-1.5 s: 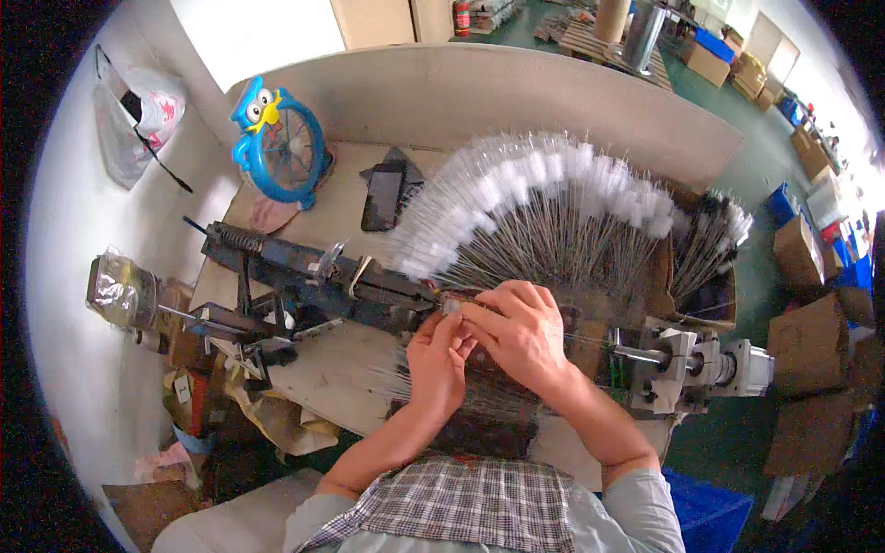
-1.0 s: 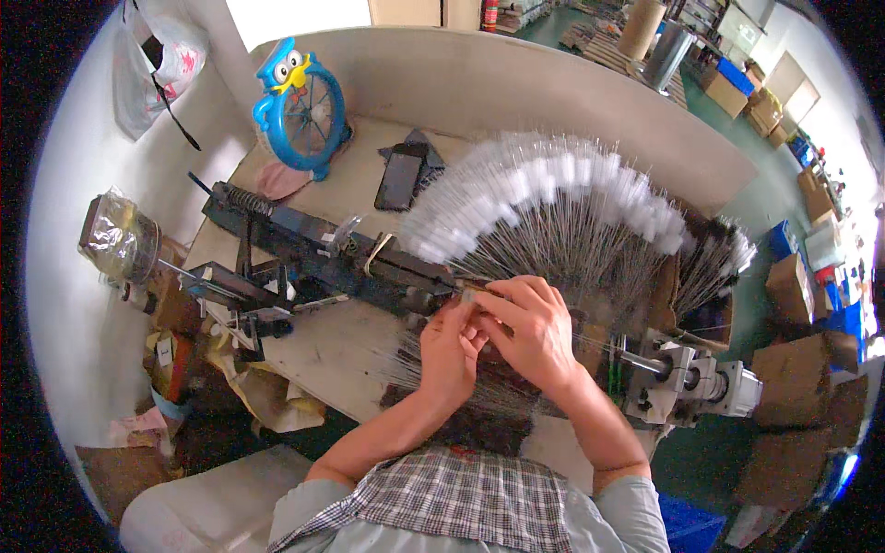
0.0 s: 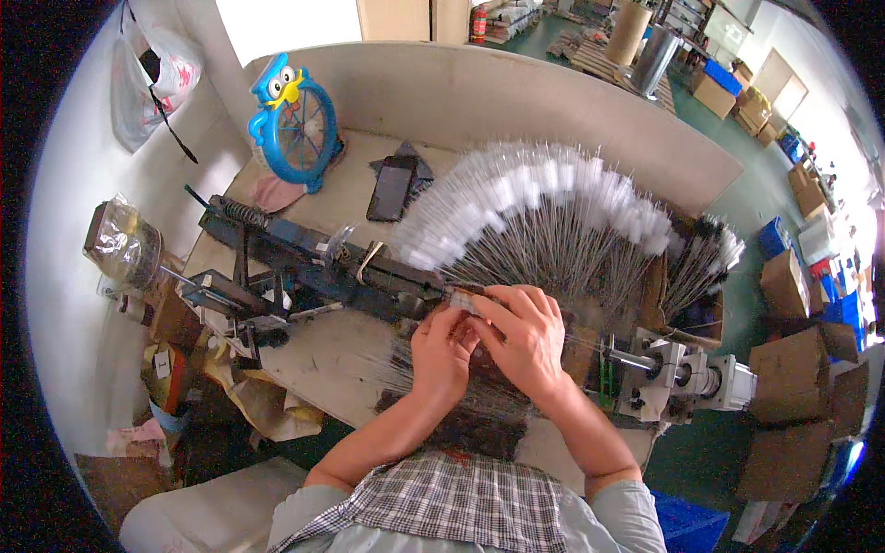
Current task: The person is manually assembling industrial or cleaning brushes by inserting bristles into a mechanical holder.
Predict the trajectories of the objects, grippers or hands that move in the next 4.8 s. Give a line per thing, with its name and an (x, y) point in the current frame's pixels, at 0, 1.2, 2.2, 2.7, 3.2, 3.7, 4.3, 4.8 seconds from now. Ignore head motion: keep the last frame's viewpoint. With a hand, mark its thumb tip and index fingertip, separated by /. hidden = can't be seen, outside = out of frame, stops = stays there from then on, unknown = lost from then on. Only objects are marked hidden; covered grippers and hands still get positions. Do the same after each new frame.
white-bristled wire brush: (462, 300) (465, 308) (471, 309) (471, 309) (471, 309) (487, 305) (467, 215) hidden
thin metal wire stem: hidden hidden (486, 395) (499, 387) (566, 361) (599, 237) (556, 260) (505, 322)
dark metal cutter lever: (232, 348) (232, 348) (212, 335) (234, 346) stops
left hand: (453, 309)/(460, 305) (414, 300)/(459, 298) (213, 347)/(216, 345) (440, 353)/(436, 339) (411, 351)/(434, 379) (594, 350)/(608, 333) (595, 294)/(594, 289) (490, 364)/(489, 360)
right hand: (480, 322)/(480, 303) (506, 336)/(508, 325) (553, 406)/(549, 395) (566, 409)/(556, 395) (625, 397)/(621, 387) (625, 331)/(626, 315) (624, 325)/(628, 321) (513, 330)/(515, 321)

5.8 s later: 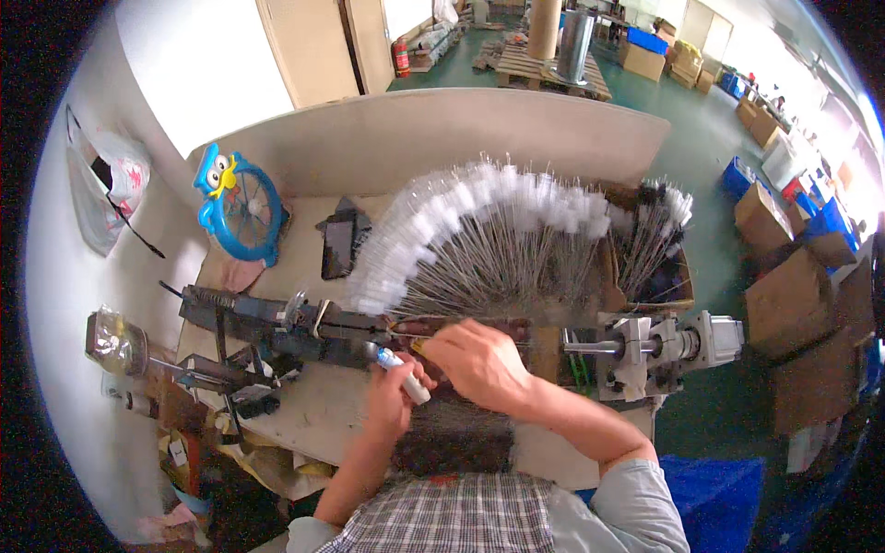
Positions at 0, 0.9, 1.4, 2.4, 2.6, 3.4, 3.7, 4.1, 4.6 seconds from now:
small yellow tool: (419, 347) (439, 361) (459, 334) (429, 333) (434, 334) (423, 338) hidden hidden hidden
tuft of white bristles: hidden (289, 377) (415, 355) (407, 338) (403, 337) (405, 337) (395, 336) (401, 339) (403, 336)
left hand: (412, 366)/(410, 364) (283, 382)/(293, 385) (423, 365)/(432, 366) (412, 341)/(424, 346) (407, 337)/(431, 347) (417, 341)/(418, 340) (412, 342)/(411, 345) (397, 343)/(414, 339) (417, 342)/(417, 336)
right hand: (439, 361)/(434, 349) (446, 366)/(440, 351) (472, 340)/(471, 323) (427, 333)/(431, 326) (431, 333)/(435, 329) (440, 347)/(433, 332) (430, 348)/(419, 331) (423, 346)/(421, 317) (438, 347)/(431, 327)

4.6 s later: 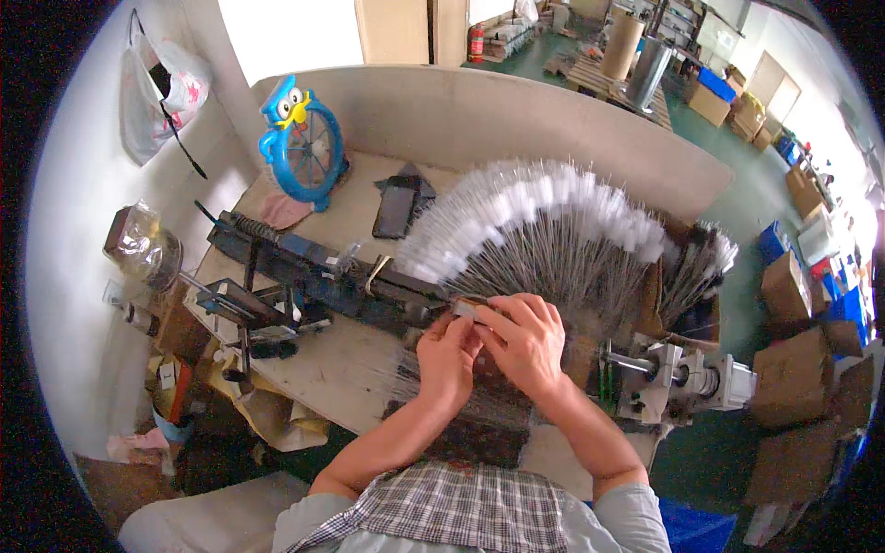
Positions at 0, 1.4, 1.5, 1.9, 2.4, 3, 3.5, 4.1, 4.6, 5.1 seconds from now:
white-wrapped clamp handle: (442, 347) (442, 347) (442, 347) (442, 347) (385, 316) (452, 342) (452, 342) (452, 342) (448, 351) (433, 339)
thin metal wire stem: (517, 327) (517, 327) (517, 327) (517, 327) (517, 327) (524, 335) (511, 281) hidden hidden hidden
tuft of white bristles: (466, 310) (496, 318) (496, 318) (496, 318) (496, 318) (493, 324) hidden hidden hidden hidden
thin metal wire stem: hidden (474, 401) (484, 400) (502, 405) (531, 396) (568, 275) (560, 282) (491, 325) (493, 325) (507, 329)
dark metal cutter lever: (245, 354) (238, 342) (224, 342) (243, 354) stops
left hand: (464, 319)/(465, 314) (226, 348)/(240, 351) (207, 348)/(221, 351) (338, 363)/(351, 363) (362, 323)/(399, 341) (589, 355)/(594, 337) (563, 315)/(560, 315) (417, 346)/(439, 367) (453, 348)/(432, 358) (452, 353)/(441, 354)
right hand: (487, 329)/(487, 308) (532, 441)/(534, 436) (545, 434)/(548, 429) (571, 430)/(566, 421) (599, 425)/(593, 415) (616, 333)/(616, 322) (607, 328)/(612, 325) (451, 321)/(454, 315) (454, 315)/(461, 313) (485, 337)/(474, 323)

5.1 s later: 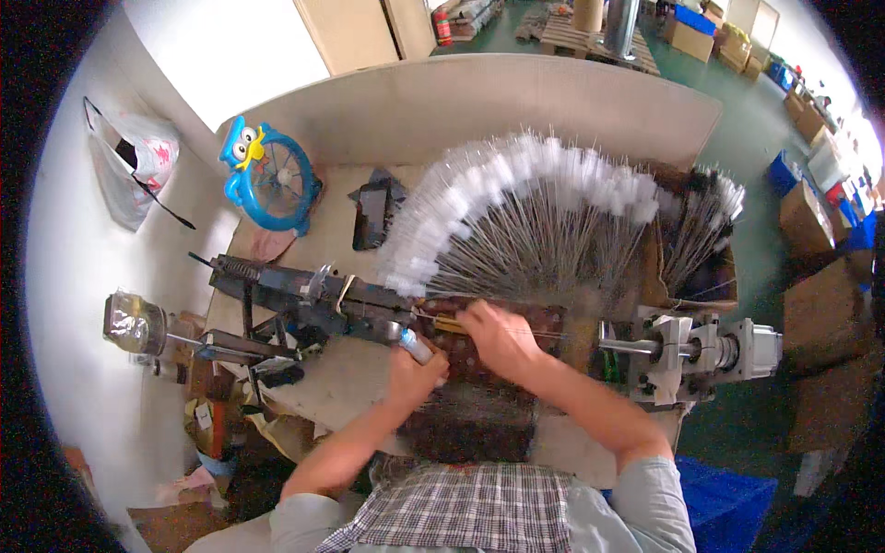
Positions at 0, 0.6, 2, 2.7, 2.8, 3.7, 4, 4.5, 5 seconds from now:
small yellow tool: (448, 325) (448, 325) (500, 326) (446, 309) (455, 312) (448, 320) hidden hidden hidden
tuft of white bristles: hidden hidden (477, 322) (438, 316) (438, 314) (436, 319) (432, 318) (439, 317) (444, 319)
left hand: (445, 355)/(435, 358) (351, 378)/(352, 375) (478, 331)/(488, 333) (442, 321)/(458, 328) (439, 321)/(464, 330) (447, 324)/(448, 325) (441, 324)/(445, 323) (444, 324)/(448, 316) (396, 322)/(434, 312)
right hand: (477, 333)/(464, 321) (451, 260)/(460, 261) (519, 331)/(516, 315) (459, 314)/(462, 308) (461, 315)/(462, 309) (469, 333)/(462, 317) (457, 332)/(450, 314) (468, 333)/(462, 313) (484, 339)/(486, 327)

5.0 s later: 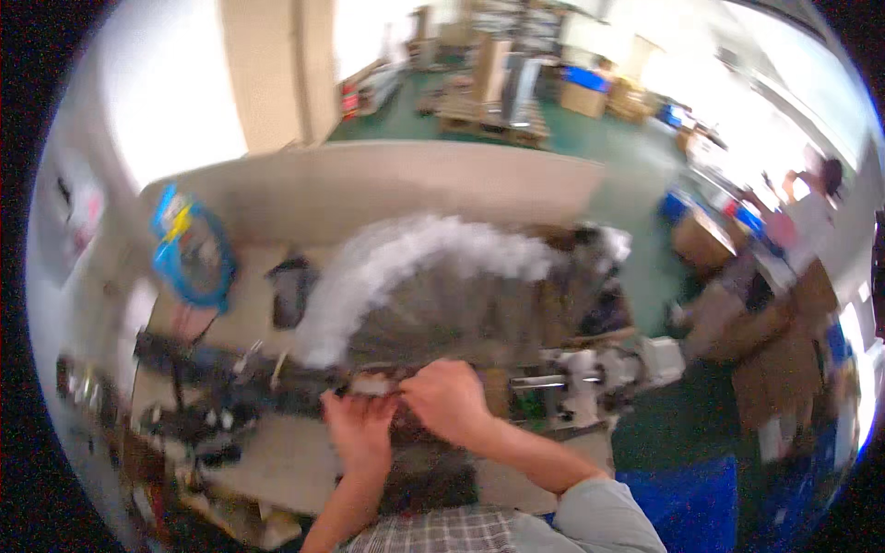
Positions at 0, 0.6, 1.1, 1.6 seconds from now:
thin metal wire stem: hidden hidden (389, 455) (436, 436)
left hand: (327, 391)/(359, 380) (336, 426)/(342, 410) (172, 469)/(185, 466) (311, 460)/(308, 448)
right hand: (410, 399)/(409, 388) (457, 426)/(450, 414) (438, 450)/(441, 445) (502, 427)/(497, 420)

